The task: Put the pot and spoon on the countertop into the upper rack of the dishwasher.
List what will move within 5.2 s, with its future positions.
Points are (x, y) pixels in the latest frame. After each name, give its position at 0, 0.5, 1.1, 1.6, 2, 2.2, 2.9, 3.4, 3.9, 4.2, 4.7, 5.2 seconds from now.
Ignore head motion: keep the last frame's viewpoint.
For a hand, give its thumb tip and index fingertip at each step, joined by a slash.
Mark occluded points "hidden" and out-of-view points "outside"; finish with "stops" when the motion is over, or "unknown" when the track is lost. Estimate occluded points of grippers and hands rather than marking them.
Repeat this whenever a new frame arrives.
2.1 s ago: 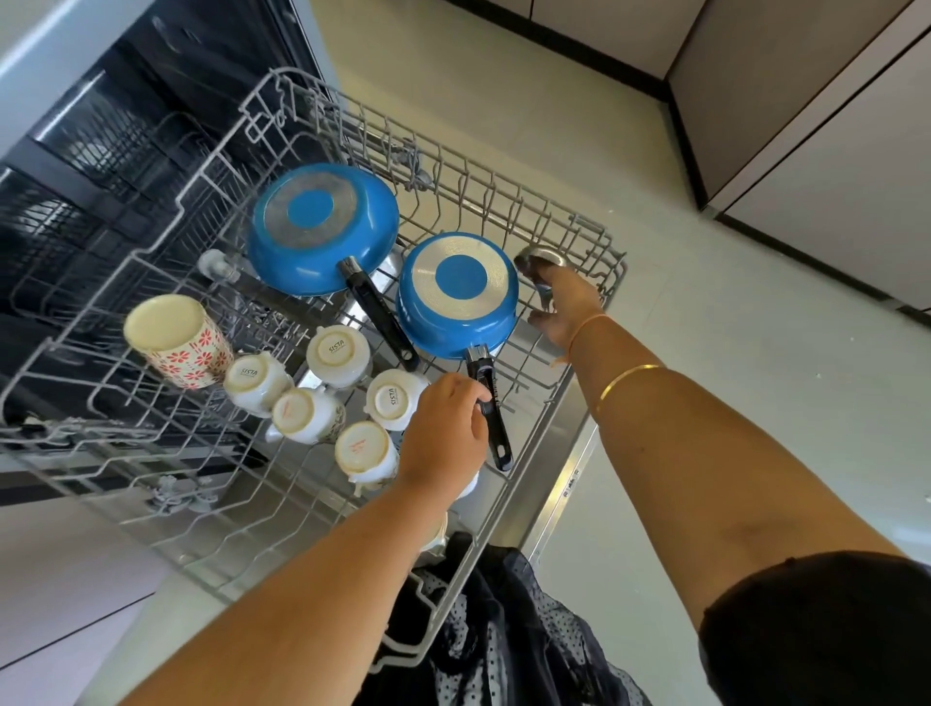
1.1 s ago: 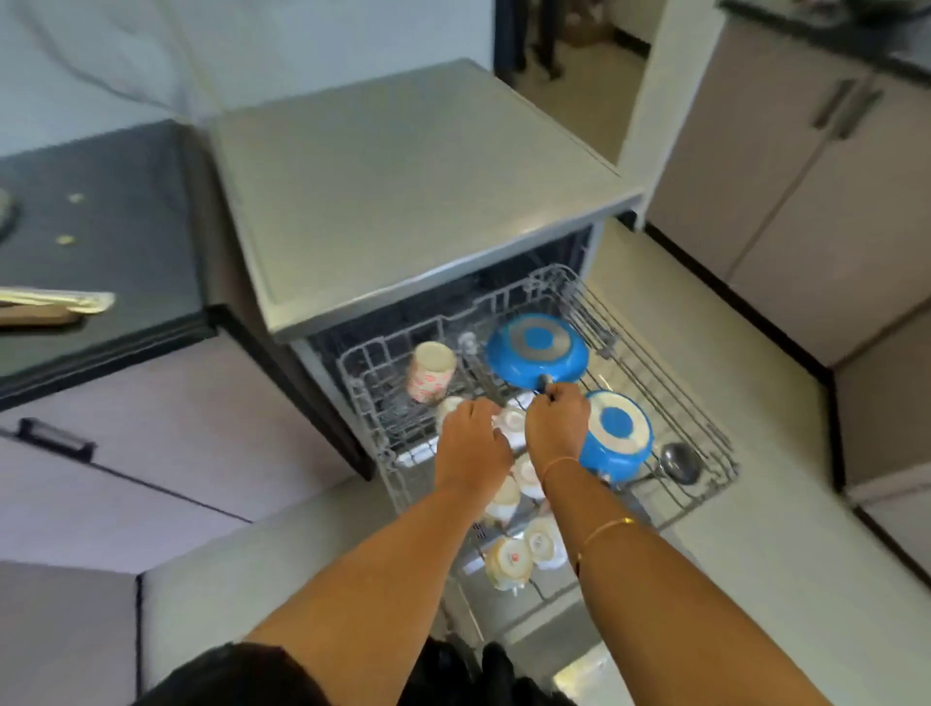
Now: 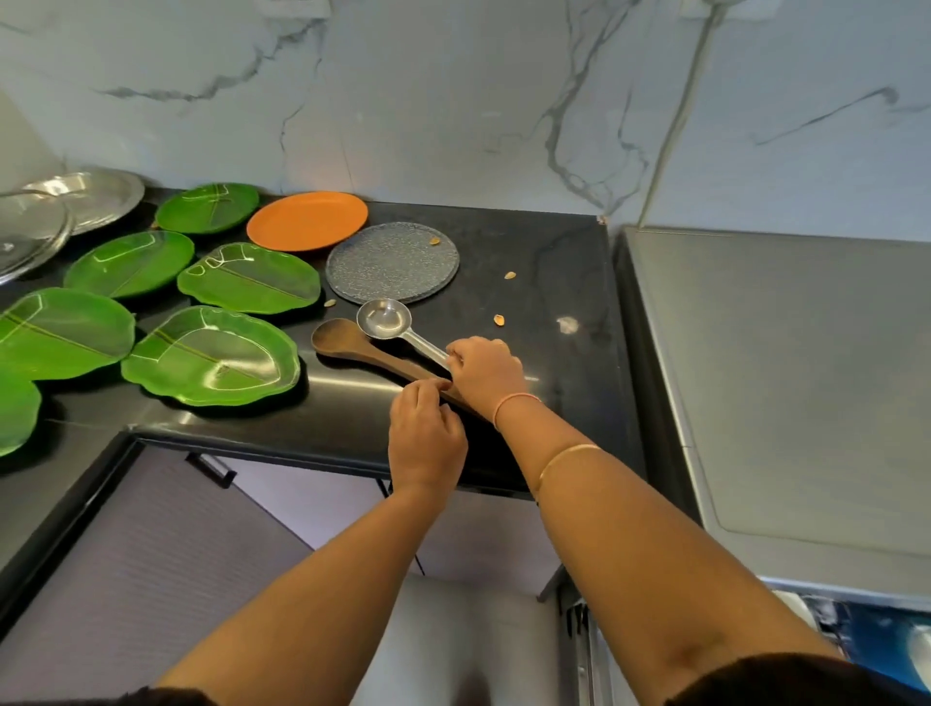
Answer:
long shiny steel ladle: (419, 342) (457, 344) (909, 403) outside outside outside outside outside outside outside outside outside
left hand: (444, 404)/(448, 386) (442, 407)/(442, 393) (892, 642)/(916, 610) outside outside outside outside outside outside outside outside/(878, 672) (478, 468)/(482, 425)
right hand: (452, 350)/(450, 354) (476, 352)/(466, 342) outside outside outside outside outside outside outside outside (924, 636)/(918, 649) (519, 413)/(510, 397)

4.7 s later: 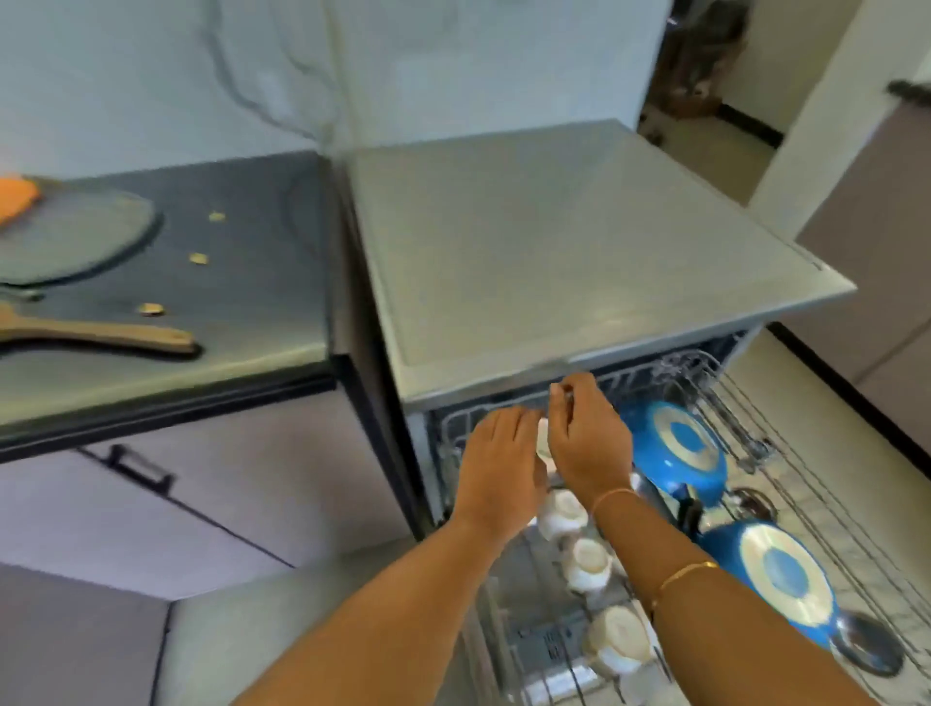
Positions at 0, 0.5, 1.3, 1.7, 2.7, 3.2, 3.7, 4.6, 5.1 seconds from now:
wooden spoon: (73, 332) (73, 332) (226, 307) (625, 267) (858, 484) (795, 474) (749, 504) (755, 510) (755, 510)
left hand: (537, 456)/(543, 431) (138, 382)/(146, 343) (281, 316)/(228, 326) (660, 350)/(632, 299) (639, 552)/(649, 512) (626, 539)/(638, 503) (612, 528)/(624, 494) (627, 630)/(625, 586) outside
right hand: (556, 387)/(560, 400) (182, 320)/(181, 312) (356, 366)/(344, 348) (687, 342)/(682, 338) outside (846, 455)/(843, 453) (793, 525)/(786, 503) (678, 600)/(667, 586) outside

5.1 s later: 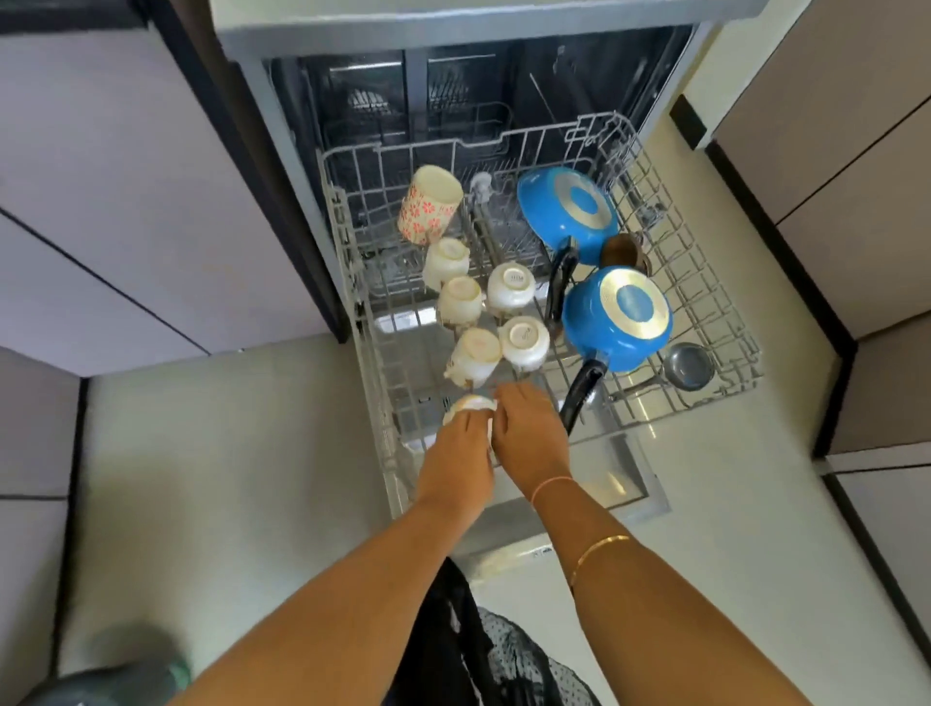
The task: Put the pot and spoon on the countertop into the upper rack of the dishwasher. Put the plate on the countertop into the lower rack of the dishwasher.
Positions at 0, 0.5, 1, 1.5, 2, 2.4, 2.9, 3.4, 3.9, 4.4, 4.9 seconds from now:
upper dishwasher rack: (524, 291) (524, 291) (531, 294) (507, 226) (483, 155) (462, 113) (461, 112) (460, 164) stops
lower dishwasher rack: hidden hidden hidden hidden hidden hidden (470, 232) (470, 232) (465, 237) (477, 265) (504, 334)
left hand: (482, 438)/(494, 409) (540, 497)/(521, 433) (536, 487)/(517, 429) (520, 402)/(489, 344) (486, 304)/(455, 245) (455, 236)/(438, 176) (444, 224)/(449, 155) (445, 265)/(445, 224) (470, 275)/(463, 243) (498, 352)/(488, 319) (532, 464)/(521, 420)
right hand: (503, 408)/(498, 406) (575, 450)/(578, 405) (579, 456)/(590, 395) (547, 379)/(546, 317) (509, 283)/(502, 227) (488, 215)/(476, 160) (488, 201)/(477, 144) (489, 260)/(470, 222) (469, 274)/(467, 243) (497, 351)/(493, 317) (537, 460)/(529, 418)

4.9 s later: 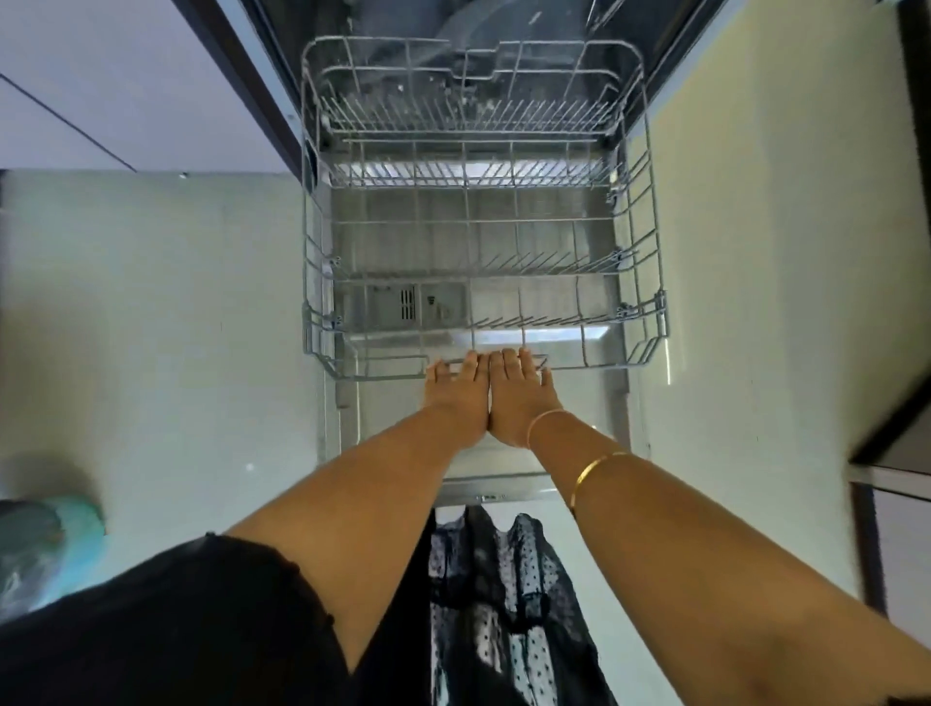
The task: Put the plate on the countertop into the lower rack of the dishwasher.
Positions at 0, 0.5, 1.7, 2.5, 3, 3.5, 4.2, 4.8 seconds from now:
lower dishwasher rack: (480, 211) (488, 262) (449, 281) stops
left hand: (481, 408)/(484, 346) (484, 454)/(488, 399) unknown
right hand: (489, 406)/(495, 345) (502, 450)/(498, 400) unknown

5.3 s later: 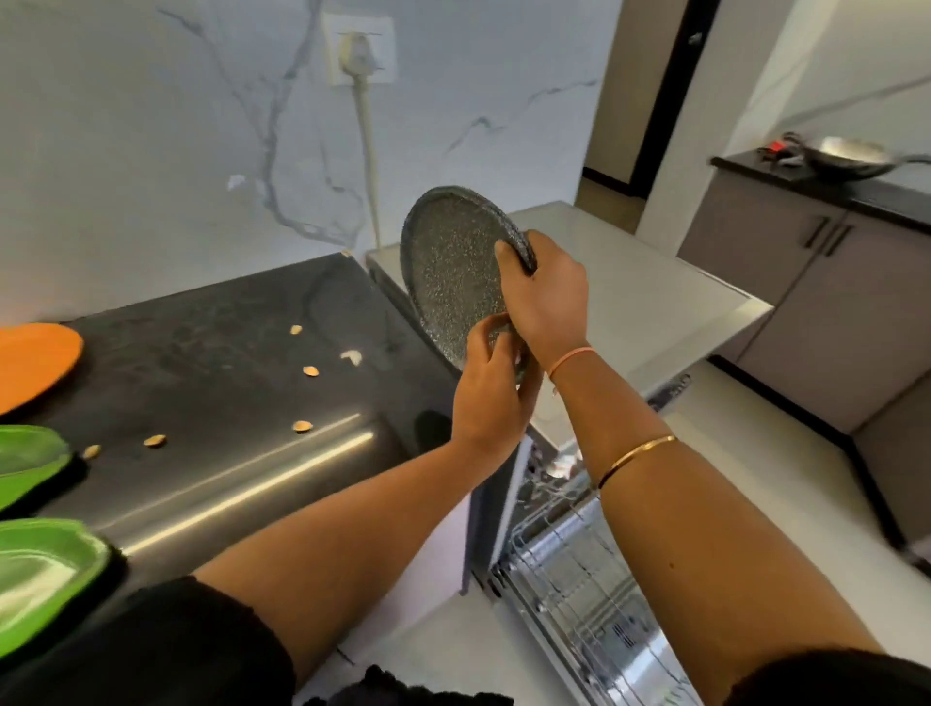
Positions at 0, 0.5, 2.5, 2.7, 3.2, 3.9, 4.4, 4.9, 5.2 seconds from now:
grey speckled plate: (463, 277) (692, 438) (558, 554) (557, 554) (555, 562) hidden hidden hidden hidden
left hand: (538, 358)/(524, 331) (669, 485)/(644, 491) (525, 560)/(523, 560) (526, 566)/(525, 563) (541, 570)/(536, 559) (489, 548)/(489, 533) (177, 569)/(176, 549) outside outside
right hand: (503, 240)/(508, 268) (739, 381)/(762, 416) (581, 578)/(578, 581) (580, 582)/(574, 579) (583, 598)/(571, 571) (510, 543)/(491, 539) (330, 505)/(302, 490) (107, 449)/(82, 434) (67, 411)/(41, 390)

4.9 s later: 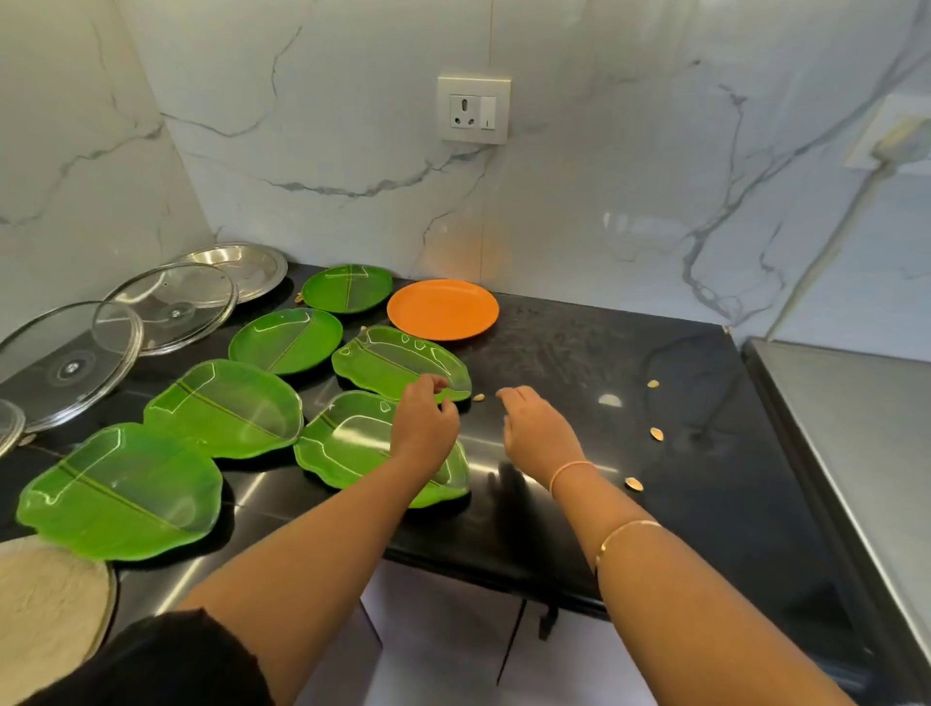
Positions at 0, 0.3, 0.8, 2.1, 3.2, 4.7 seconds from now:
orange plate: (442, 309) (442, 309) (447, 307) (889, 640) outside outside
left hand: (444, 398)/(443, 384) (435, 364)/(433, 351) (434, 341)/(428, 335) outside/(826, 629) outside outside
right hand: (511, 416)/(499, 395) (491, 369)/(484, 345) (467, 342)/(465, 341) outside outside outside

